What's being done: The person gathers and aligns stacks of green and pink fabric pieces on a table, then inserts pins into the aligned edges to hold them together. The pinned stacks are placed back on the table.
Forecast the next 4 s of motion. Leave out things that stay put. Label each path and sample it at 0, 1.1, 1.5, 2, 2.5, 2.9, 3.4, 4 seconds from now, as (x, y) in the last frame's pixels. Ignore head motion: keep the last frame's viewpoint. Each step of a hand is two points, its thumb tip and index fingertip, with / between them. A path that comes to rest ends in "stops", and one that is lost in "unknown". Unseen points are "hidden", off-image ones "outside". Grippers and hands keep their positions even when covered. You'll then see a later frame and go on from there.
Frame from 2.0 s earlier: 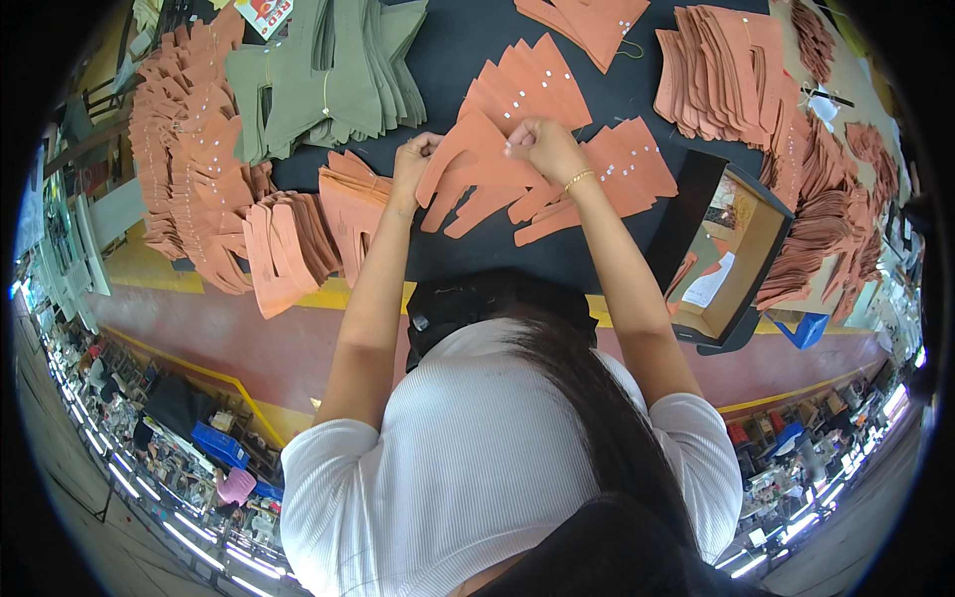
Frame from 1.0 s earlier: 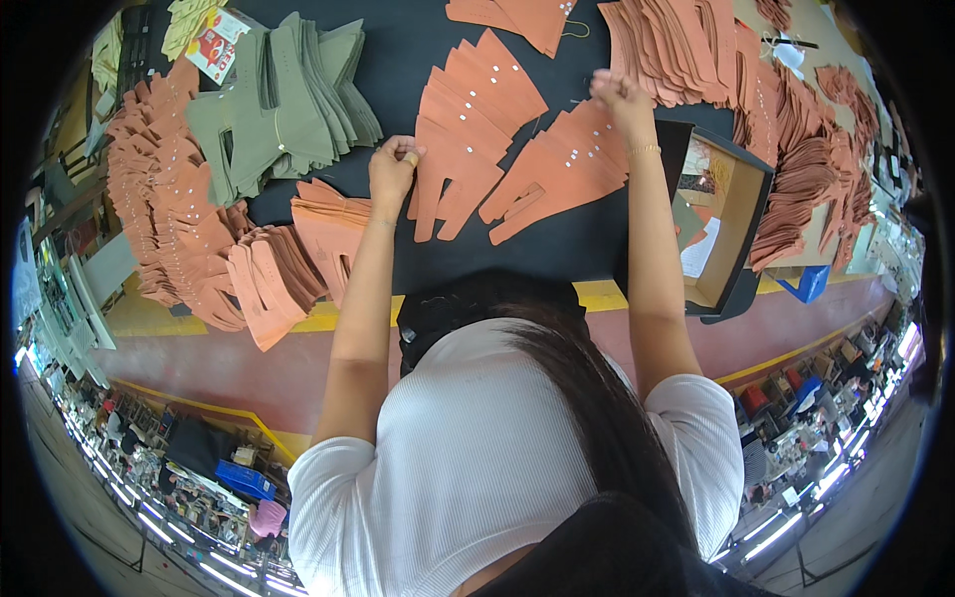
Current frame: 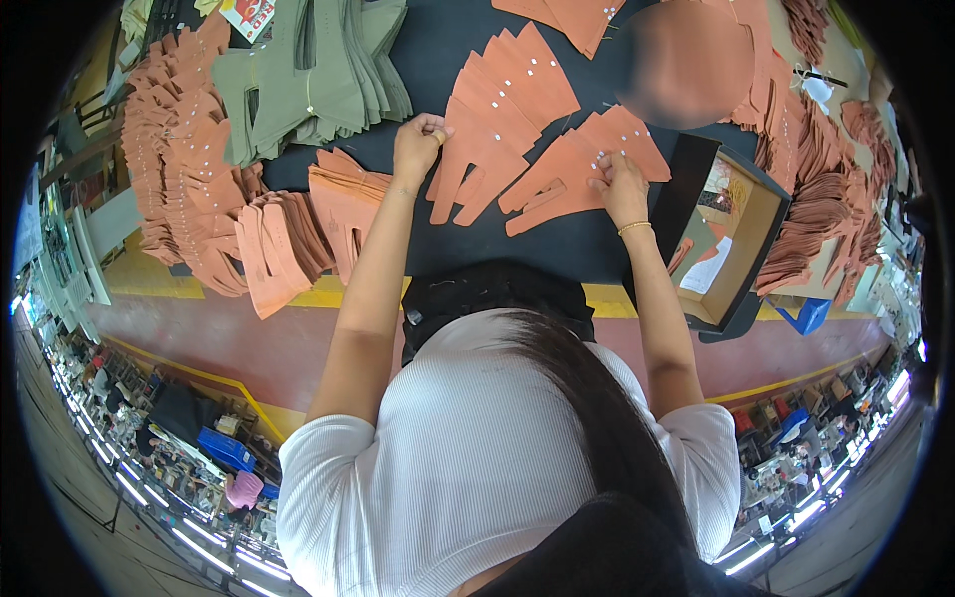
pink slotted fabric piece: (567, 179) (497, 125) (514, 110) (523, 101) (519, 104) outside hidden hidden
left hand: (450, 129)/(444, 127) (449, 131)/(450, 126) (451, 130)/(449, 126) (462, 130)/(456, 129) stops
right hand: (593, 181)/(603, 170) (530, 103)/(532, 100) (542, 84)/(547, 81) (556, 75)/(562, 73) (557, 82)/(561, 78) outside (628, 91)/(628, 87) (600, 174)/(608, 163)

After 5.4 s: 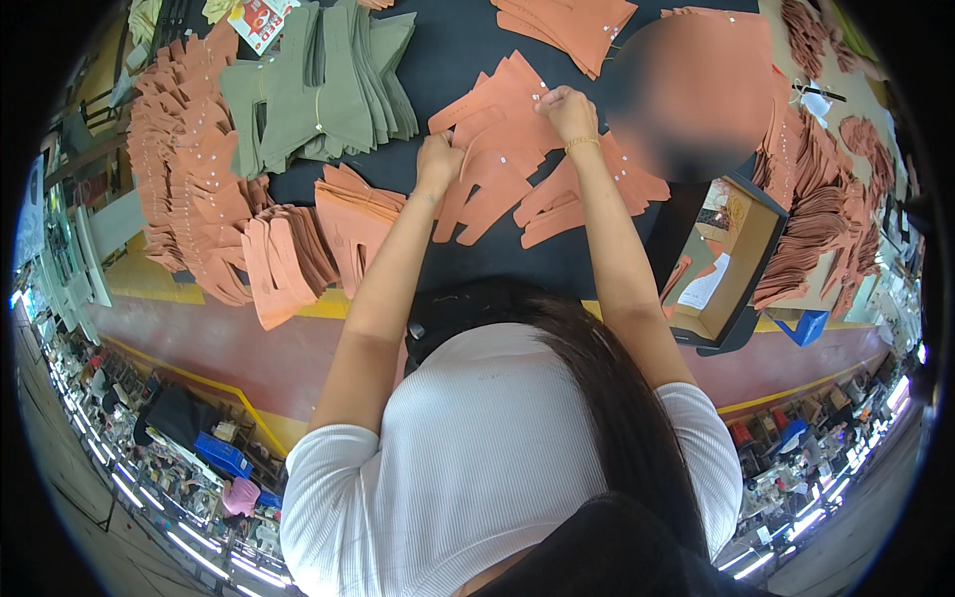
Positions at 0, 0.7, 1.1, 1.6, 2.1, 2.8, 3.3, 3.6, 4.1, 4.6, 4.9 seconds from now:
pink slotted fabric piece: (504, 104) (591, 9) hidden hidden hidden hidden hidden hidden hidden hidden hidden
pink slotted fabric piece: hidden (577, 194) (577, 194) (578, 195) (578, 206) (497, 279) (472, 180) (468, 177) (568, 27) hidden hidden
left hand: (463, 148)/(458, 149) (473, 150)/(464, 142) (474, 144)/(465, 134) (474, 143)/(467, 136) (475, 143)/(468, 136) (477, 145)/(468, 137) (456, 103)/(457, 133) (445, 99)/(457, 133) (469, 115)/(468, 135) (479, 139)/(473, 137) (477, 139)/(470, 135)
right hand: (536, 106)/(546, 103) (640, 5)/(651, 5) (619, 110)/(623, 102) (604, 187)/(611, 173) (601, 201)/(596, 195) (505, 277)/(500, 274) (502, 161)/(508, 151) (494, 166)/(503, 165) (610, 22)/(620, 22) (625, 165)/(629, 161) (614, 183)/(624, 177)

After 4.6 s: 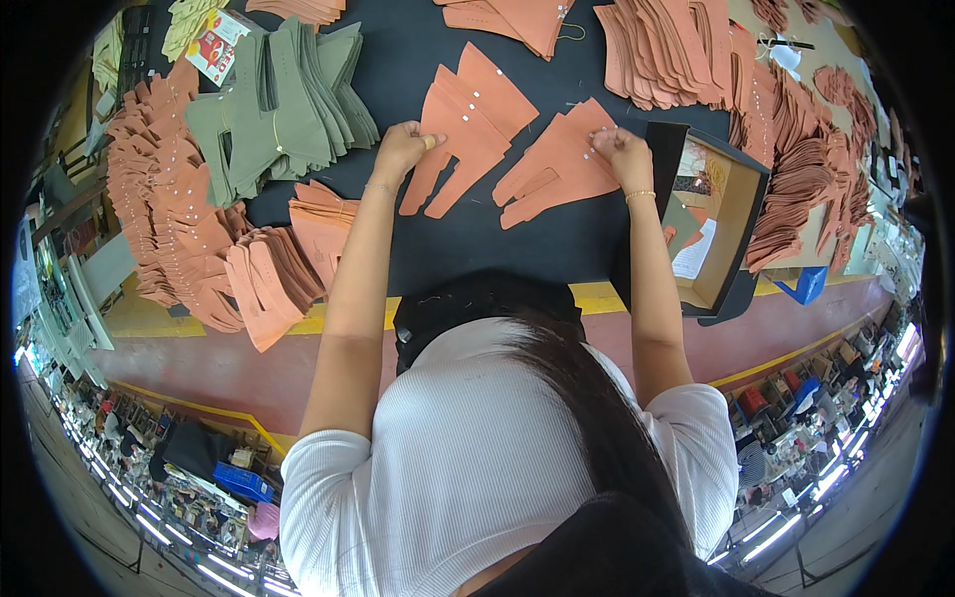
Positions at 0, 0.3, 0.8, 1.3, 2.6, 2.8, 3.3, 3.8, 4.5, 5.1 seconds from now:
pink slotted fabric piece: (563, 167) (561, 167) (554, 209) (450, 150) hidden hidden hidden hidden hidden hidden
pink slotted fabric piece: hidden hidden hidden (571, 160) (566, 162) (562, 162) (506, 159) (496, 138) (546, 210) (546, 210)
pink slotted fabric piece: hidden hidden hidden hidden hidden hidden hidden (578, 163) (573, 148) (523, 127)
right hand: (595, 142)/(598, 138) (586, 162)/(596, 154) (568, 193)/(562, 187) (475, 140)/(485, 128) (588, 160)/(598, 148) (585, 159)/(593, 149) (535, 141)/(533, 134) (516, 124)/(518, 121) (590, 148)/(597, 132) (556, 110)/(552, 97)

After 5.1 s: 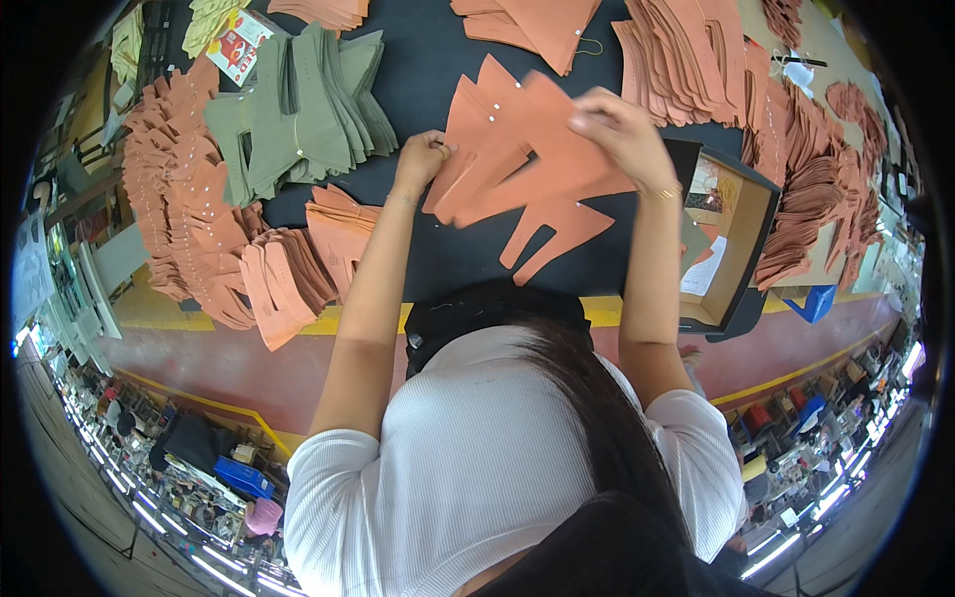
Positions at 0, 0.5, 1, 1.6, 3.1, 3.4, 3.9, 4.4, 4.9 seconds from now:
pink slotted fabric piece: (540, 142) (488, 107) (539, 24) hidden hidden hidden hidden hidden hidden
pink slotted fabric piece: hidden (597, 156) (597, 156) (599, 156) (474, 134) (532, 54) hidden hidden hidden
pink slotted fabric piece: hidden hidden hidden hidden (620, 156) (620, 156) (604, 151) (543, 191) (521, 77)
pink slotted fabric piece: hidden hidden (499, 146) (499, 146) (499, 146) (499, 146) (500, 140) (535, 137) outside
left hand: (453, 147)/(452, 147) (452, 145)/(451, 145) (454, 144)/(451, 145) (455, 146)/(452, 146) (449, 152)/(440, 159) (452, 148)/(449, 145) (453, 148)/(450, 150) (464, 138)/(474, 133) (371, 112)/(400, 95)
right hand: (573, 126)/(569, 113) (521, 99)/(531, 94) (581, 12)/(595, 12) (617, 155)/(625, 144) (508, 121)/(510, 116) (560, 54)/(574, 52) (619, 142)/(632, 136) (559, 183)/(560, 171) (546, 53)/(569, 17)

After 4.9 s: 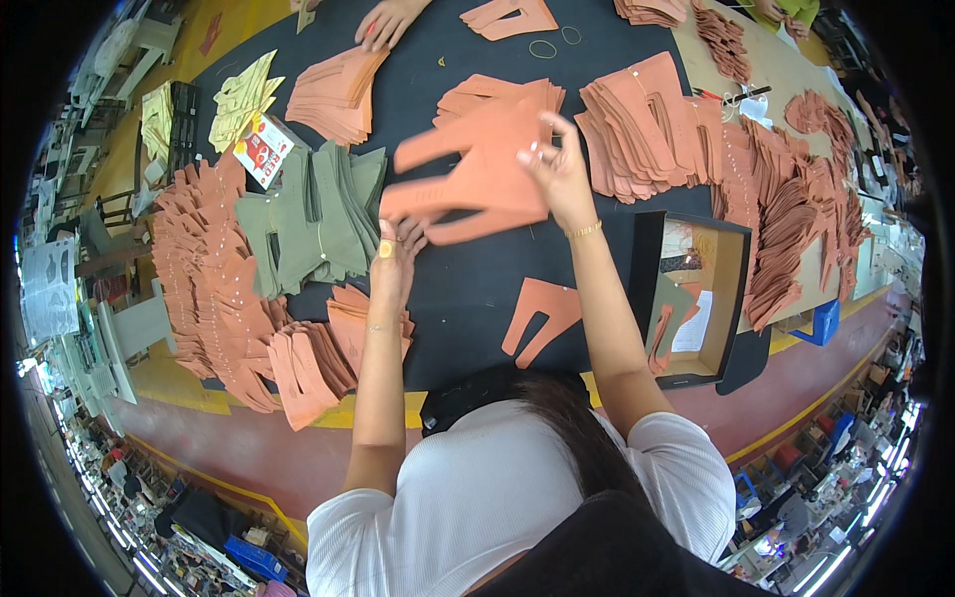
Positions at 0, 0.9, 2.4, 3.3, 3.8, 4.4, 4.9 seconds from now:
stack of pink fabric pieces: (500, 97) (493, 122) (480, 259) stops
left hand: (381, 221)/(404, 204) (468, 240)/(459, 226) (481, 258)/(450, 228) stops
right hand: (519, 159)/(534, 122) (500, 126)/(536, 113) (510, 251)/(504, 245) (498, 251)/(507, 225) (481, 266)/(509, 250) (476, 275)/(491, 260) (513, 253)/(513, 256)

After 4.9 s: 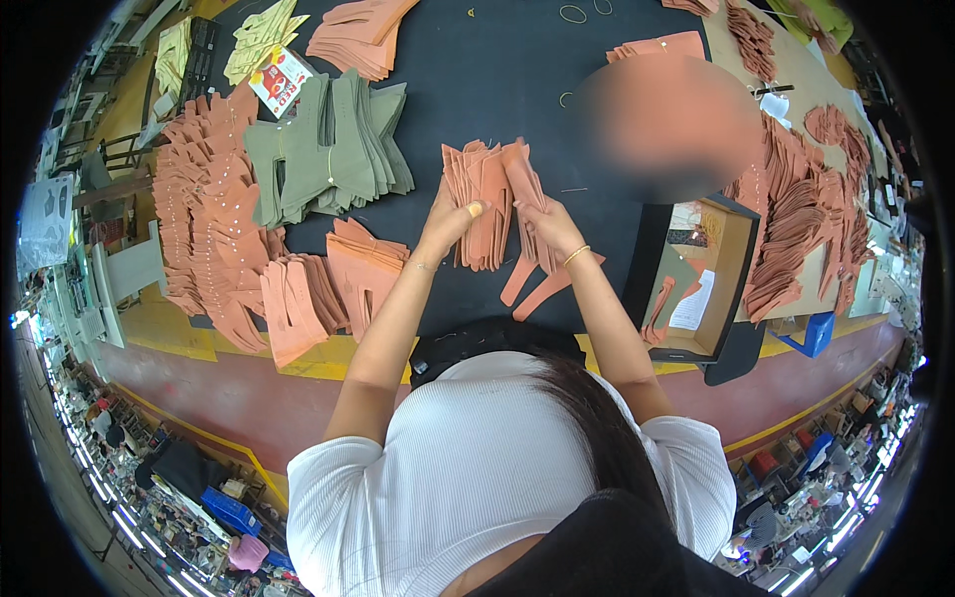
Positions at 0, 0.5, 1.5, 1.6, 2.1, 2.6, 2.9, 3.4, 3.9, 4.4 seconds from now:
left hand: (489, 200)/(466, 166) (475, 174)/(463, 162) (474, 192)/(461, 169) (477, 191)/(464, 169) (486, 198)/(471, 176) (476, 200)/(467, 172) (480, 196)/(471, 170) (470, 191)/(461, 172) (467, 193)/(458, 173) (492, 193)/(470, 166)
right hand: (523, 202)/(521, 206) (480, 205)/(500, 196) (526, 183)/(532, 180) (536, 177)/(539, 179) (477, 214)/(495, 197) (511, 198)/(509, 193) (512, 191)/(521, 184) (502, 193)/(530, 175) (516, 190)/(530, 178) (481, 216)/(516, 188)

